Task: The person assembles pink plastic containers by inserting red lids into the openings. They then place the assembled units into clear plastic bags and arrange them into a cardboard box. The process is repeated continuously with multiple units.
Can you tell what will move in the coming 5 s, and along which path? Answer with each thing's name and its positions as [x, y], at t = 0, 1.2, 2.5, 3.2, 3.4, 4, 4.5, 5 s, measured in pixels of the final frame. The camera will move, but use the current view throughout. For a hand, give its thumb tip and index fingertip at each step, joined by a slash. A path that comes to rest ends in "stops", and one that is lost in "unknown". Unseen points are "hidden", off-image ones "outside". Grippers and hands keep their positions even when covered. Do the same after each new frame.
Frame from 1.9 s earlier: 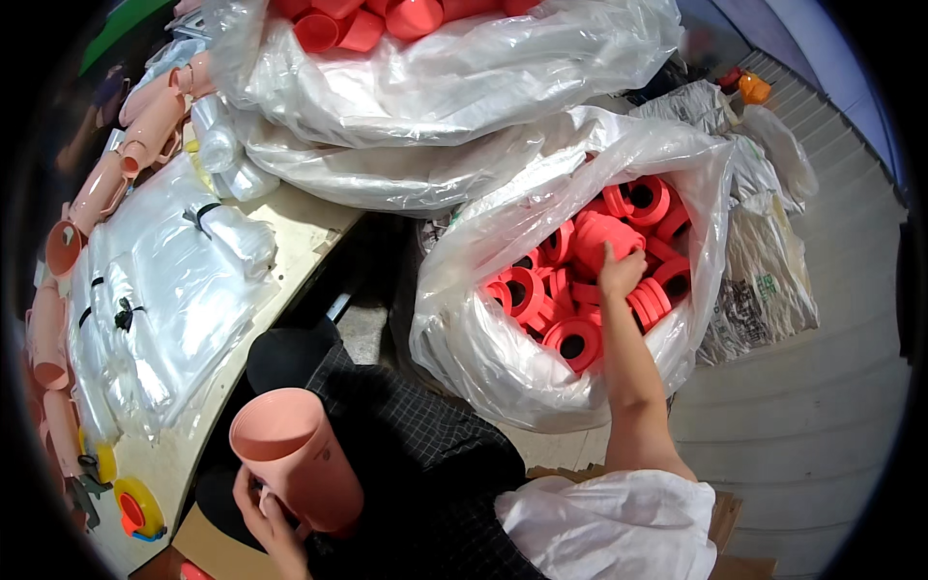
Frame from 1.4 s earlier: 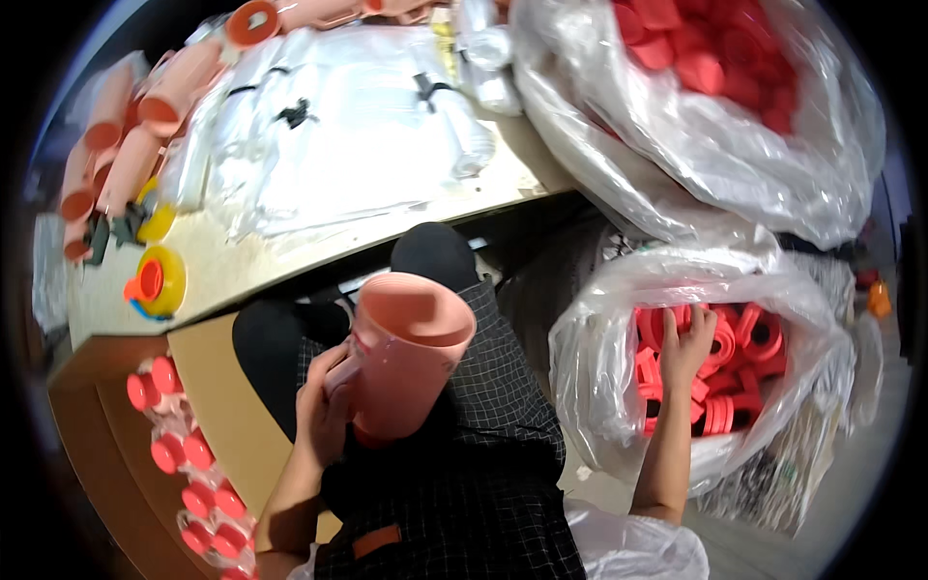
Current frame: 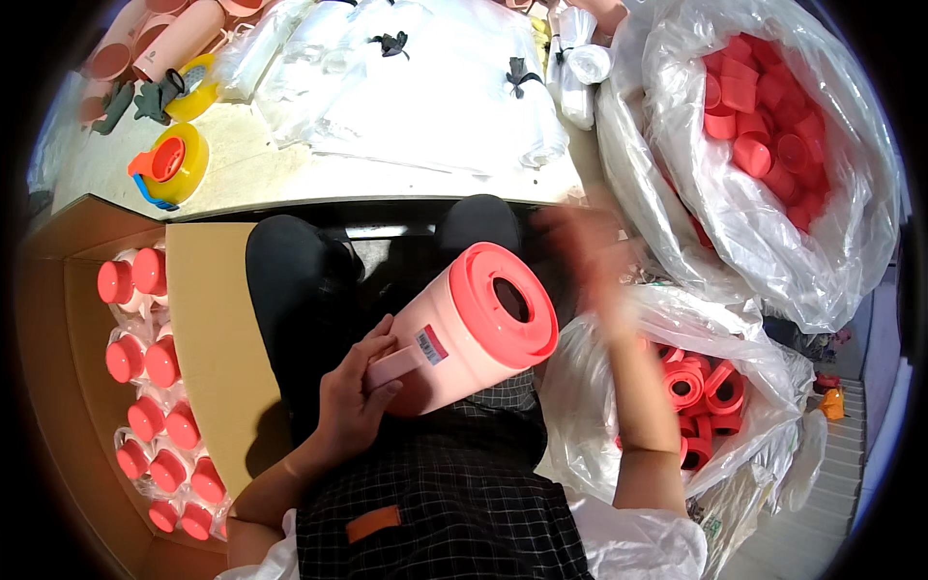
pink plastic jug: [450, 341] [451, 328] [433, 329] [433, 329] [433, 329] [213, 306] hidden hidden
red ring lid: [505, 304] [521, 310] [507, 281] [507, 281] [507, 281] [131, 218] hidden hidden
clear plastic bag: hidden [454, 107] [528, 191] [480, 158] [506, 213] [197, 283] hidden hidden
left hand: [395, 380]/[388, 336] [452, 138]/[445, 141] [509, 287]/[476, 158] [399, 144]/[395, 146] [451, 195]/[449, 191] [248, 378]/[240, 364] [140, 409]/[138, 403] [147, 319]/[136, 299]
right hand: [551, 251]/[539, 222] [486, 255]/[475, 246] [552, 186]/[552, 189] [562, 201]/[562, 203] [574, 257]/[555, 254] [303, 404]/[268, 319] [339, 288]/[328, 240] outside

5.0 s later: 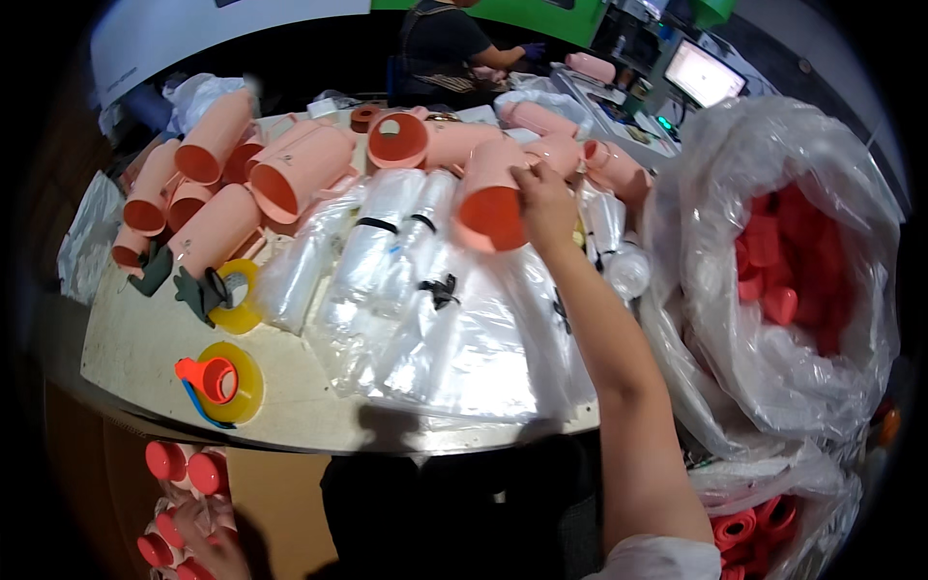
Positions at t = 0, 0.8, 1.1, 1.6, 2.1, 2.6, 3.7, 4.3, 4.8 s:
pink plastic jug: [496, 196] [396, 444] [436, 435] [505, 494] [436, 509] [494, 539] [508, 545] [508, 567] [514, 552]
red cup cap: hidden [758, 222] [750, 290] [637, 532] [582, 507] hidden outside hidden hidden
red ring lid: hidden hidden hidden hidden hidden hidden [742, 516] [574, 552] [573, 523]
left hand: [210, 520]/[197, 503] [325, 497]/[321, 478] [360, 474]/[356, 448] [426, 507]/[435, 516] [342, 544]/[354, 535] [493, 549]/[514, 512] [465, 567]/[465, 542] outside/[474, 573] outside/[478, 573]
right hand: [519, 192]/[517, 169] [739, 232]/[772, 211] [729, 317]/[738, 278] [629, 550]/[638, 481] [710, 483]/[686, 409] [730, 496]/[737, 492] [765, 519]/[757, 512] outside/[575, 546] [569, 575]/[562, 493]

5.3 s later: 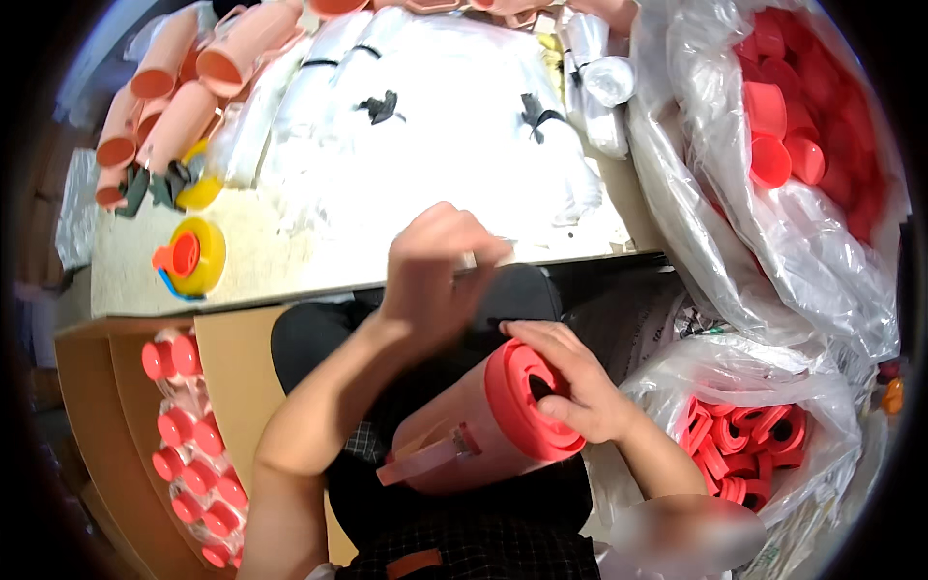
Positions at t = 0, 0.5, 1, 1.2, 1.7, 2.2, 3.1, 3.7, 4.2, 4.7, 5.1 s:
pink plastic jug: [461, 429] [452, 426] [452, 426] [447, 418] [162, 409] [156, 415] [147, 425] stops
red cup cap: hidden hidden [389, 475] [382, 488] [215, 457] [189, 448] [140, 429] stops
red ring lid: [535, 399] [526, 381] [526, 381] [498, 374] [100, 365] hidden hidden hidden hidden hidden hidden
clear plastic bag: hidden [507, 212] [517, 279] [521, 332] [143, 402] hidden hidden hidden hidden hidden hidden
pink plastic jug: [249, 43] [249, 43] [249, 43] [249, 43] [249, 43] [249, 43] [228, 49] [342, 325] [495, 421] [466, 452] [440, 450]
red cup cap: hidden hidden hidden hidden hidden hidden [559, 324] [509, 305] hidden hidden hidden
left hand: [488, 266]/[494, 258] [501, 228]/[502, 247] [448, 300]/[444, 285] [439, 410]/[409, 350] [174, 483]/[169, 461] [165, 424]/[165, 424] [233, 69]/[226, 72] [234, 355]/[249, 332] [451, 429]/[440, 350] [430, 426]/[440, 399] [406, 439]/[413, 415]
right hand: [536, 411]/[518, 326] [513, 252]/[510, 255] [603, 301]/[601, 300] [521, 412]/[541, 373] [251, 529]/[201, 472] [514, 305]/[514, 266] [575, 310]/[579, 276] [533, 294]/[517, 245] [729, 406]/[731, 399] [710, 418]/[721, 394] [512, 463]/[503, 394]

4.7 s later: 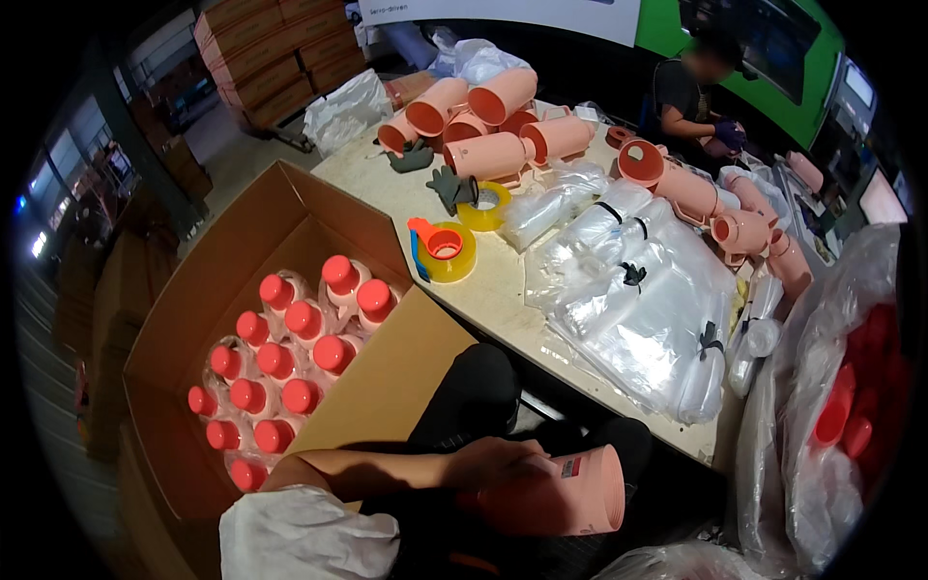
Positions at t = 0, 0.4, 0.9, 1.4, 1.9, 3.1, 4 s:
pink plastic jug: [554, 493] [542, 480] [549, 475] [555, 472] [573, 468] [587, 472] [587, 472]
red ring lid: hidden [609, 457] [607, 459] [615, 453] [627, 460] [638, 457] [638, 457]
clear plastic bag: hidden hidden hidden hidden hidden [658, 381] [631, 421]
left hand: [534, 470]/[549, 458] [513, 469]/[526, 458] [506, 512]/[529, 486] [516, 511]/[537, 476] [616, 435]/[626, 427] [636, 401]/[644, 397] [605, 393]/[607, 386]
right hand: outside/[711, 575] [583, 509]/[609, 459] [590, 493]/[619, 451] [597, 480]/[620, 451] [612, 470]/[624, 430] [624, 415]/[628, 404] [672, 451]/[670, 452]

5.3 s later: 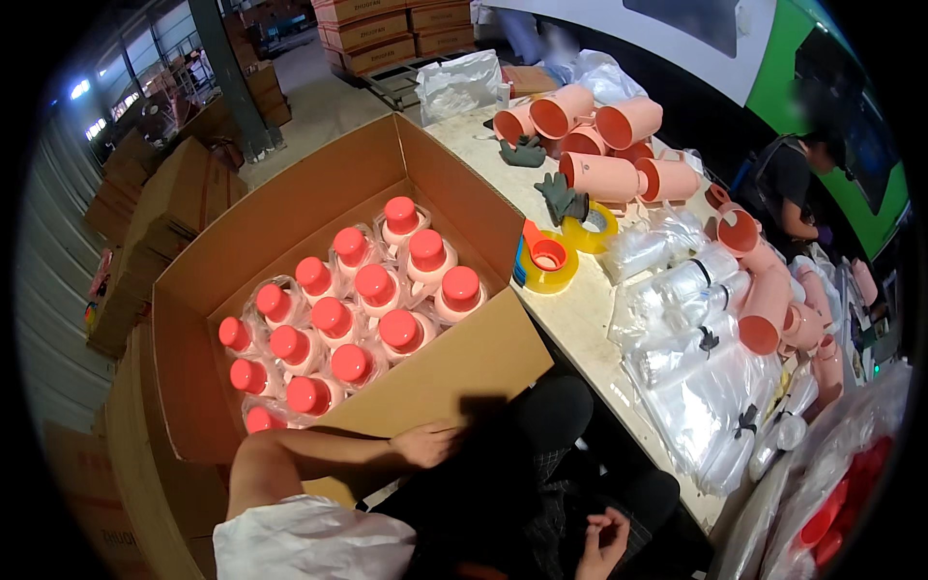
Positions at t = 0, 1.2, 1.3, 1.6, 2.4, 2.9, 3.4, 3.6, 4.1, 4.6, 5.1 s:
cardboard box of jugs: [348, 304] [309, 331] [310, 326] [303, 345] [308, 365] [316, 353] [330, 351] [344, 363] [341, 354] [359, 360] [299, 171]
left hand: [444, 457]/[453, 450] [414, 444]/[423, 430] [403, 421]/[412, 406] [298, 270]/[280, 249] [266, 433]/[253, 409] [418, 402]/[400, 398] [387, 403]/[374, 401] [394, 364]/[393, 362] [341, 378]/[313, 362] [218, 310]/[212, 332] [263, 133]/[257, 102]
right hand: [593, 521]/[604, 509] [398, 358]/[392, 311] [397, 370]/[388, 327] [352, 361]/[340, 320] [262, 373]/[249, 335] [366, 434]/[362, 422] [433, 418]/[444, 396] [453, 443]/[466, 422] [415, 437]/[387, 392] [463, 330]/[445, 337] [357, 231]/[349, 242]

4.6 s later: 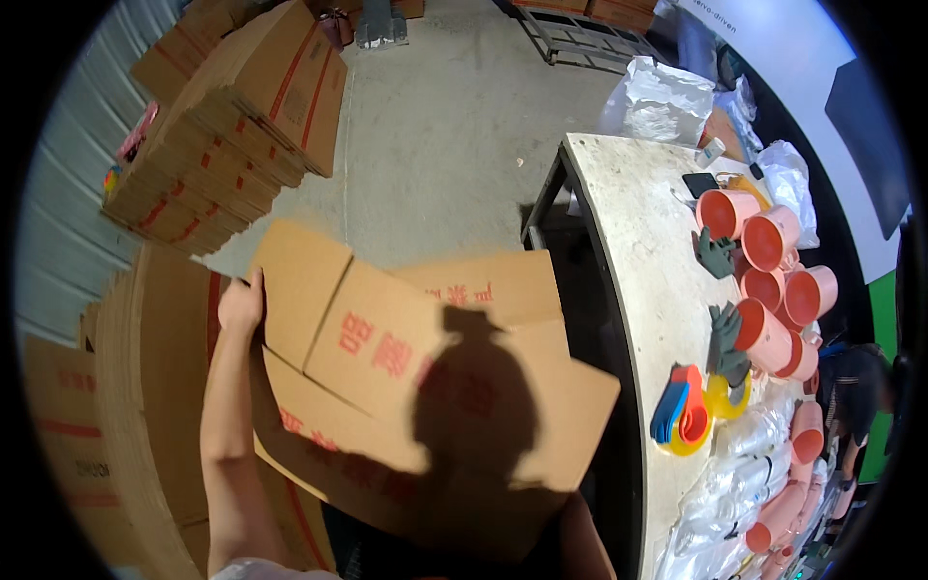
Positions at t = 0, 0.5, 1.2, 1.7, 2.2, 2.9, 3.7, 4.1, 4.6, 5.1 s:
cardboard box of jugs: [428, 391] [432, 84] [440, 70] stops
empty cardboard box: hidden hidden [213, 429] [101, 370] [211, 148] [395, 117] [437, 260] [415, 300] [421, 311] [333, 253]
tape dispenser with yellow tape: [682, 410] [682, 410] [682, 410] [682, 410] [682, 410] [682, 410] [682, 410] [682, 410] [718, 394] [456, 381]
left hand: [257, 266]/[243, 283] [435, 49]/outside [232, 532]/[215, 527] [86, 472]/[80, 463] [103, 212]/[98, 188] [128, 201]/[136, 115] [255, 387]/[293, 331] [377, 377]/[414, 275] [338, 375]/[346, 290] [347, 295]/[356, 274]
right hand: [569, 435]/[543, 424] [500, 250]/[476, 247] [204, 457]/[229, 425] [128, 429]/[137, 399] [722, 115]/[704, 38] [785, 334]/[817, 279] [450, 319]/[519, 245] [601, 382]/[624, 361] [730, 419]/[716, 415] [488, 394]/[499, 371]

